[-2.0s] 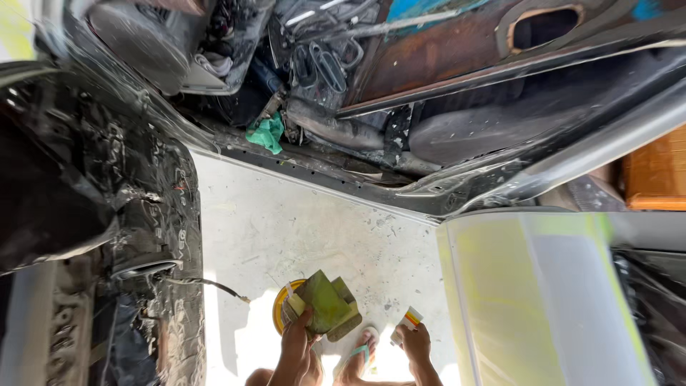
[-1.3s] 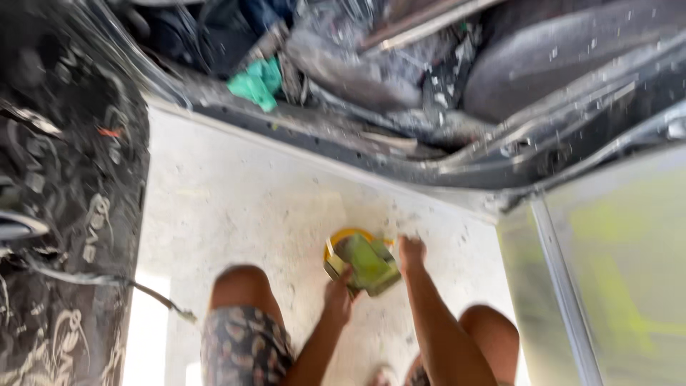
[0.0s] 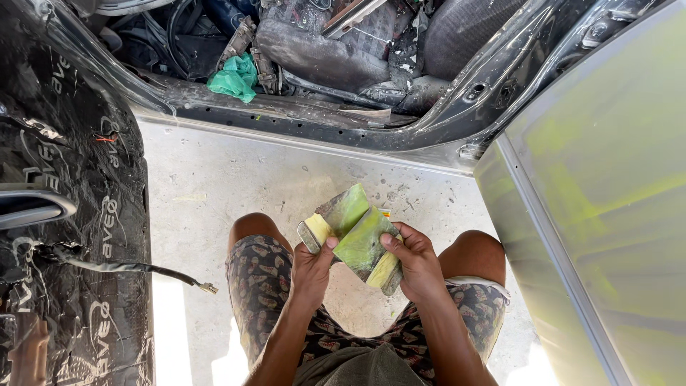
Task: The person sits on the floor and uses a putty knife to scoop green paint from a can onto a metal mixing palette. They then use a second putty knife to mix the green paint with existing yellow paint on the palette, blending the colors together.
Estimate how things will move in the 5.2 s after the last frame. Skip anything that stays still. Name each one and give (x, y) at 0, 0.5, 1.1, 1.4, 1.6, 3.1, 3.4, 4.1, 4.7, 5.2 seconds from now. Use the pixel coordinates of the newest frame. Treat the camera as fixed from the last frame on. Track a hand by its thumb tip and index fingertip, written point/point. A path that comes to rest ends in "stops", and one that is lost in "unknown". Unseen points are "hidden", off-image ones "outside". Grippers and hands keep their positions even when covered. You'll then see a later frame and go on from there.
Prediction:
large green-stained putty knife: (334, 216) (342, 219) (336, 233) (338, 229) (340, 232) (352, 250) (342, 239) (345, 270) (353, 255) (360, 244)
small green-stained putty knife: (370, 250) (374, 250) (434, 215) (386, 228) (407, 228) (395, 237) (398, 252) (413, 232) (379, 279) (414, 239)
left hand: (331, 237)/(338, 238) (336, 239)/(339, 246) (331, 241)/(330, 235) (341, 245)/(337, 240) (333, 248)/(329, 237) (357, 262)/(355, 248) (346, 254)/(329, 226) (344, 265)/(362, 258) (356, 251)/(369, 243) (344, 264)/(324, 233)
right hand: (378, 234)/(376, 225) (389, 236)/(387, 227) (442, 231)/(446, 215) (415, 253)/(392, 238) (425, 243)/(415, 225) (412, 240)/(418, 211) (418, 244)/(419, 217) (425, 228)/(432, 194) (397, 267)/(400, 231) (434, 256)/(419, 237)

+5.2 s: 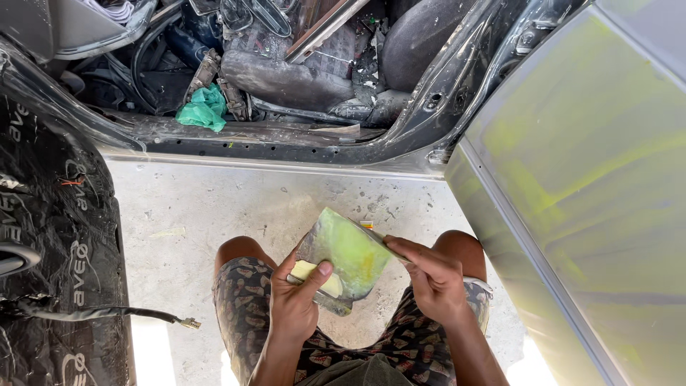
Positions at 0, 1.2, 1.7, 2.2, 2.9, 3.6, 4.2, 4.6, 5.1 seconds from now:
large green-stained putty knife: (340, 258) (365, 274) (364, 285) (370, 306) (331, 285) (289, 298) (294, 302) (294, 300) (283, 303)
small green-stained putty knife: (388, 247) (415, 240) (407, 264) (404, 330) (409, 256) (257, 281) (265, 289) (266, 286) (253, 293)
round yellow-rimmed can lid: (335, 238) (335, 238) (335, 238) (335, 238) (335, 238) (335, 238) (323, 239) (326, 242) (321, 232)
left hand: (327, 280)/(303, 252) (362, 270)/(354, 248) (358, 278)/(359, 251) (360, 295)/(380, 273) (324, 287)/(318, 259) (266, 325)/(266, 304) (282, 303)/(275, 309) (280, 299)/(268, 304) (268, 318)/(258, 313)
right hand: (409, 261)/(393, 244) (402, 252)/(402, 242) (390, 272)/(380, 273) (391, 306)/(421, 311) (412, 266)/(410, 253) (335, 240)/(356, 234) (338, 265)/(353, 251) (330, 264)/(324, 249) (327, 253)/(313, 236)

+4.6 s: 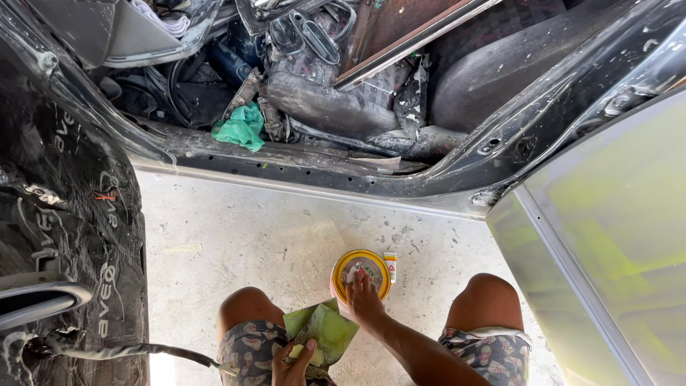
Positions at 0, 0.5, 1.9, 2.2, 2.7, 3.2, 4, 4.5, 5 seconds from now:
large green-stained putty knife: (326, 338) (314, 341) (326, 338) (315, 329) (375, 382) outside outside (332, 370) (358, 318)
small green-stained putty knife: (297, 321) (283, 328) (380, 300) (409, 326) (444, 286) (347, 277) (349, 271) (350, 278) (408, 266)
round yellow-rimmed can lid: (361, 277) (363, 270) (282, 290) stops
left hand: (313, 337)/(296, 339) (299, 357)/(287, 349) (315, 344)/(312, 339) (313, 333)/(297, 315) (371, 377)/(370, 385) outside/(341, 373) outside/(328, 381) (311, 374)/(313, 358) (347, 327)/(339, 302)
right hand: (357, 298)/(352, 281) (361, 288)/(346, 268) (387, 310)/(380, 302) (416, 324)/(413, 319) (450, 291)/(453, 281) (355, 276)/(344, 273) (350, 277)/(352, 283) (361, 276)/(351, 279) (414, 271)/(401, 265)

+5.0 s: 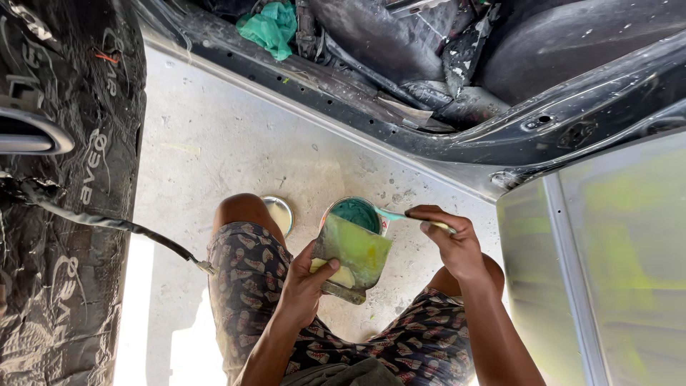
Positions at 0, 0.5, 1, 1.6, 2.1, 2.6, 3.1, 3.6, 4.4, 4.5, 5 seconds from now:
large green-stained putty knife: (349, 256) (375, 248) (390, 259) (375, 237) (395, 252) (379, 245) (368, 237) (372, 241) (380, 222) (380, 221) (389, 229)
small green-stained putty knife: (416, 219) (440, 242) (452, 230) (458, 223) (462, 219) (487, 221) (489, 236) (492, 249) (428, 249) stops
left hand: (336, 262)/(333, 236) (373, 255)/(365, 221) (379, 262)/(377, 234) (360, 245)/(359, 211) (380, 259)/(380, 227) (362, 249)/(358, 218) (352, 243)/(348, 211) (354, 245)/(350, 215) (380, 245)/(368, 217) (381, 247)/(371, 220) (387, 256)/(373, 222)
right hand: (421, 226)/(409, 216) (456, 262)/(434, 255) (475, 258)/(442, 239) (466, 232)/(466, 220) (467, 215)/(471, 212) (495, 231)/(499, 223) (498, 245)/(493, 238) (502, 256)/(497, 245) (427, 257)/(432, 266) (429, 258)/(433, 261) (429, 256)/(434, 256)

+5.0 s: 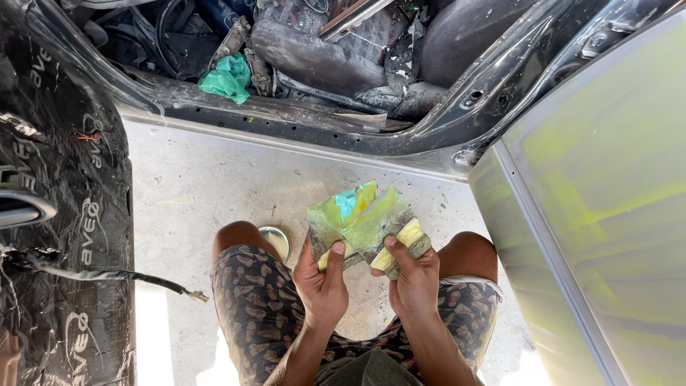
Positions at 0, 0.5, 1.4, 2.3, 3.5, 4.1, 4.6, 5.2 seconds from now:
large green-stained putty knife: (337, 222) (344, 254) (355, 245) (360, 245) (342, 234) (345, 242) (346, 243) (353, 237)
small green-stained putty knife: (387, 231) (382, 223) (411, 199) (426, 202) (439, 213) (458, 220) (455, 219) (452, 244)
left hand: (338, 245)/(322, 219) (354, 257)/(344, 228) (336, 253)/(323, 221) (343, 257)/(340, 226) (323, 246)/(307, 215) (323, 248)/(313, 214) (324, 253)/(308, 220) (335, 248)/(329, 215)
right hand: (387, 240)/(393, 238) (385, 232)/(385, 222) (432, 211)/(408, 204) (434, 191)/(431, 182) (454, 220)/(460, 204) (466, 222)/(459, 212) (472, 222)/(467, 212) (459, 232)/(449, 203)

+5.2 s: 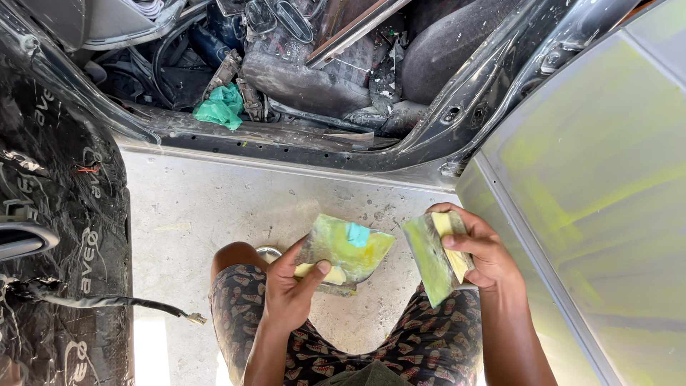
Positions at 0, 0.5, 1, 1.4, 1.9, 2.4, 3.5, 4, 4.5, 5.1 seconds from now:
large green-stained putty knife: (343, 253) (350, 279) (335, 305) (342, 263) (344, 257) (345, 281) (353, 266) (337, 256) (336, 259) (346, 260)
small green-stained putty knife: (437, 254) (439, 213) (369, 240) (417, 233) (393, 241) (384, 245) (419, 212) (435, 222) (412, 235) (429, 237)
left hand: (326, 264)/(320, 233) (328, 287)/(333, 255) (331, 302)/(354, 292) (329, 273)/(329, 259) (343, 277)/(329, 244) (355, 282)/(344, 246) (339, 283)/(319, 249) (323, 268)/(308, 238) (322, 272)/(305, 245) (329, 270)/(322, 229)
right hand: (442, 242)/(432, 215) (444, 210)/(452, 188) (370, 235)/(377, 212) (426, 241)/(438, 217) (400, 240)/(418, 222) (390, 243)/(408, 222) (442, 226)/(413, 224) (425, 227)/(423, 215) (419, 239)/(409, 236) (427, 235)/(420, 234)

